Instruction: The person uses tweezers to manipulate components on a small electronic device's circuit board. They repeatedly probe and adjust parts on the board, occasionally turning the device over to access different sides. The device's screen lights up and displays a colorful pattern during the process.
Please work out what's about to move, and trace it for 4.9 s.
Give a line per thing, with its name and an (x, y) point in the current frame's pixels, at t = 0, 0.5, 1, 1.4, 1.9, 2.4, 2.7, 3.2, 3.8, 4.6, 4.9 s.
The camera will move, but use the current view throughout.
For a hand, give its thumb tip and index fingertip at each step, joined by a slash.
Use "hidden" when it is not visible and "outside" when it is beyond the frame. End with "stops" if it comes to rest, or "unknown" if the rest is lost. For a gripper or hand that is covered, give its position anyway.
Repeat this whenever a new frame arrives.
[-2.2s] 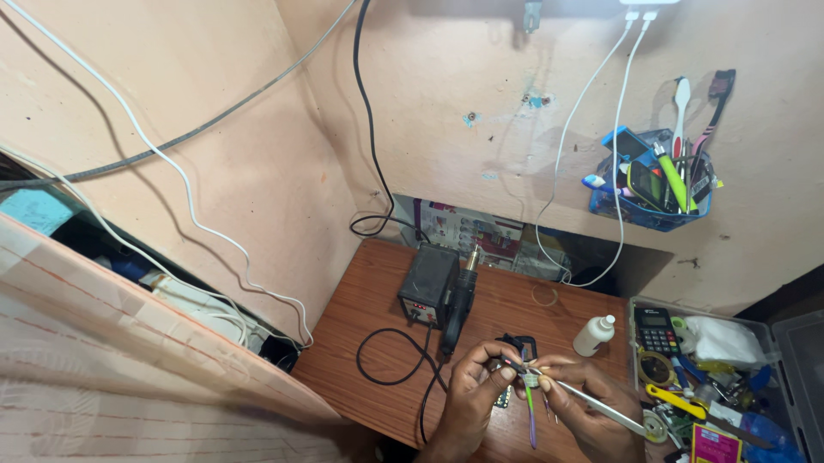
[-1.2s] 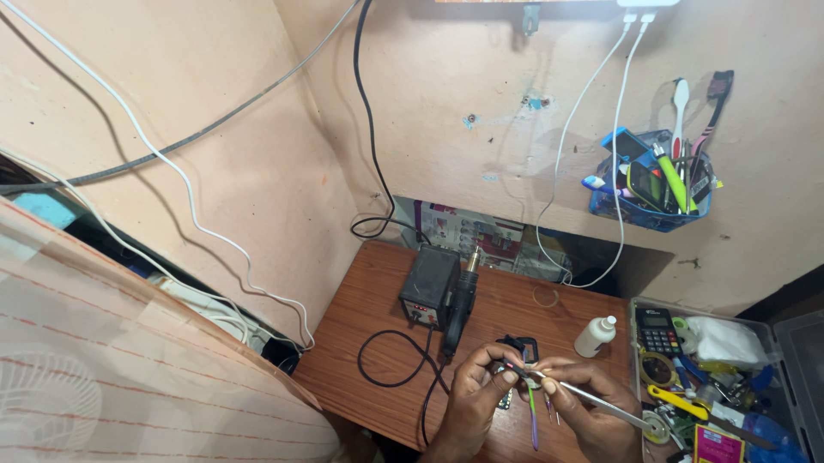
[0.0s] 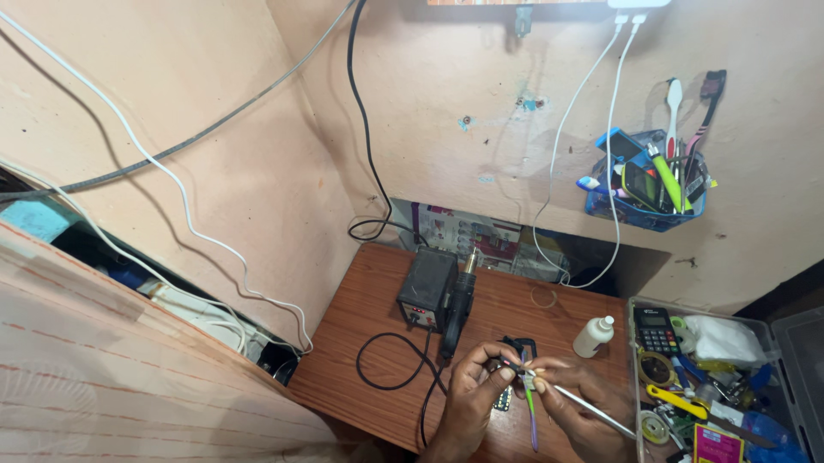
metal tweezers: (583, 404) (583, 399) (544, 378) (559, 391) (572, 394) (577, 423) (569, 423) (566, 409) (573, 402) stops
phone circuit board with screen: (503, 396) (503, 396) (503, 396) (503, 396) (521, 374) (548, 402) (539, 399) (543, 390) (542, 379) (543, 372) (541, 370)
black phone battery with white label: (514, 368) (514, 368) (513, 356) (539, 371) (551, 377) (538, 384) (525, 390) (520, 377) (521, 371) stops
left hand: (512, 369)/(517, 363) (513, 370)/(518, 362) (506, 356)/(512, 353) (516, 376)/(501, 360) (509, 383)/(495, 361) (507, 372)/(531, 374) (499, 368)/(527, 371) (501, 359)/(530, 368) (500, 355)/(525, 359) stops
right hand: (540, 390)/(538, 376) (545, 393)/(542, 381) (540, 374)/(529, 359) (543, 384)/(538, 384) (552, 382)/(551, 382) (547, 402)/(551, 384) (545, 409)/(537, 385) (544, 399)/(526, 372) (535, 404)/(529, 371) (531, 403)/(533, 375) (532, 402)/(535, 377)

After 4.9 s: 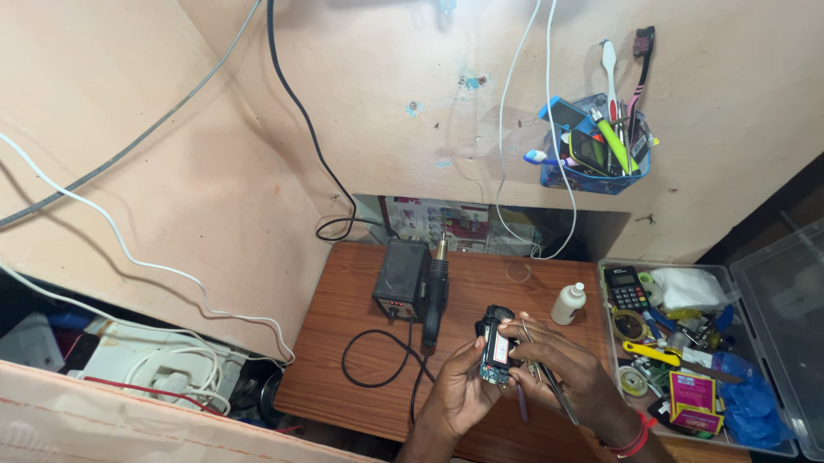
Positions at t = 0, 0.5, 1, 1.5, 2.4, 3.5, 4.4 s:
metal tweezers: (548, 377) (548, 383) (552, 369) (544, 361) (543, 365) (558, 368) (565, 361)
phone circuit board with screen: (493, 355) (492, 353) (495, 350) (497, 349) (509, 348) (518, 354) (501, 343)
left hand: (480, 335)/(502, 339) (477, 334)/(501, 336) (491, 346)/(505, 333) (496, 349)/(507, 334) (521, 352)/(499, 324) (519, 357)/(514, 339) (500, 345)/(496, 328)
right hand: (513, 380)/(512, 356) (513, 387)/(510, 364) (520, 354)/(516, 332) (509, 365)/(508, 331) (511, 368)/(516, 333) (527, 363)/(520, 340) (544, 351)/(539, 316)

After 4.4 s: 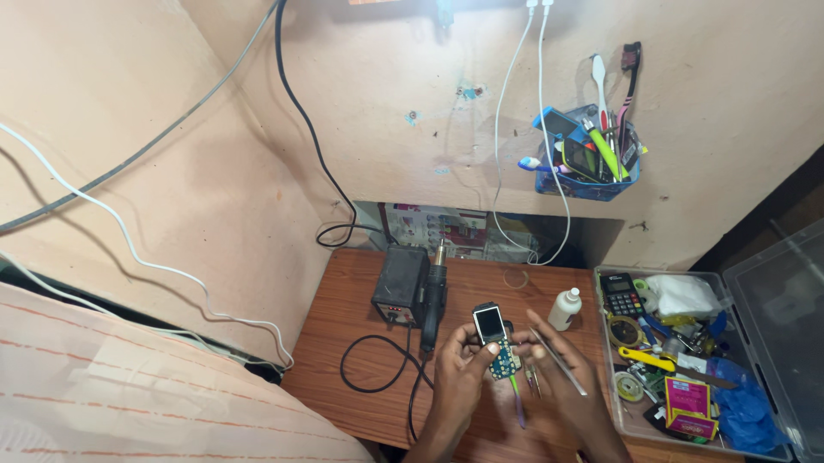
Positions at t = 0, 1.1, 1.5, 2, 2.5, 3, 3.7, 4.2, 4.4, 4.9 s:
metal tweezers: (559, 361) (549, 388) (549, 387) (552, 385) (548, 388) stops
right hand: (538, 351)/(534, 318) (519, 375)/(521, 356) stops

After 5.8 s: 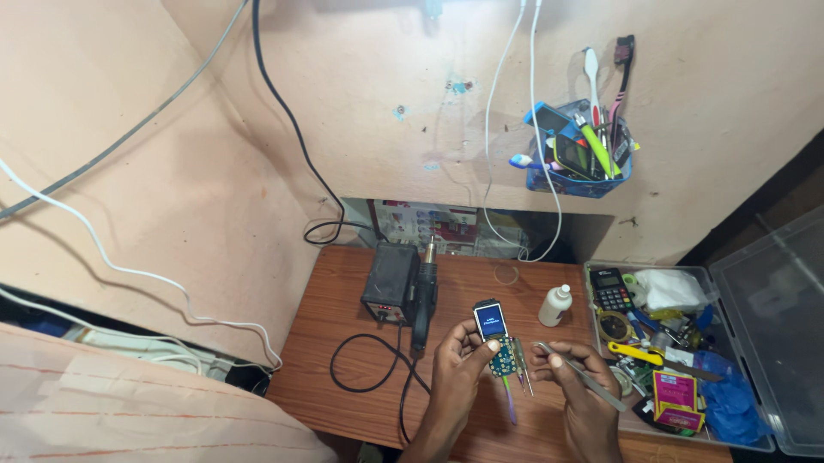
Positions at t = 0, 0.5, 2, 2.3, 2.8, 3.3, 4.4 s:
left hand: (496, 342)/(493, 326) (510, 345)/(507, 330) (508, 345)/(505, 329) (508, 346)/(506, 331) (510, 349)/(507, 333) stops

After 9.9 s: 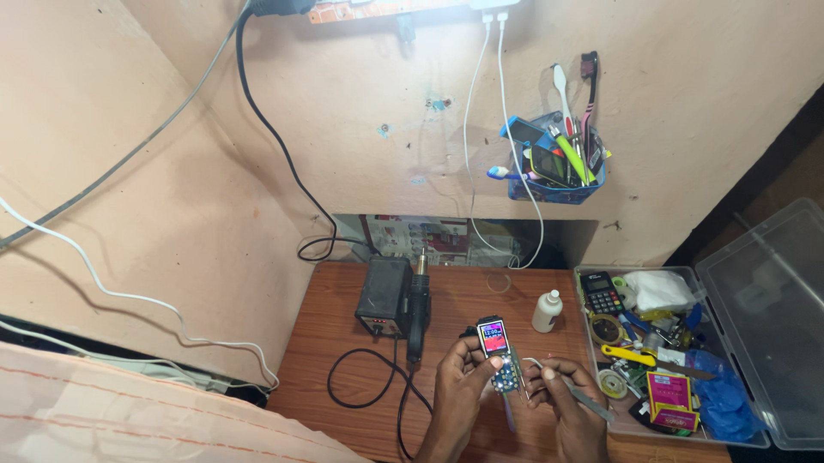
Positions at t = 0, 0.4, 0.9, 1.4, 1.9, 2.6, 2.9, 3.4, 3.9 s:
metal tweezers: (573, 390) (584, 393) (583, 395) (583, 396) (565, 392) (550, 413) stops
right hand: (551, 373)/(544, 362) (568, 368)/(553, 351) (574, 369)/(551, 354) (570, 369)/(548, 355) (572, 381)/(535, 351) (523, 397)/(528, 378) (515, 404)/(517, 387) stops

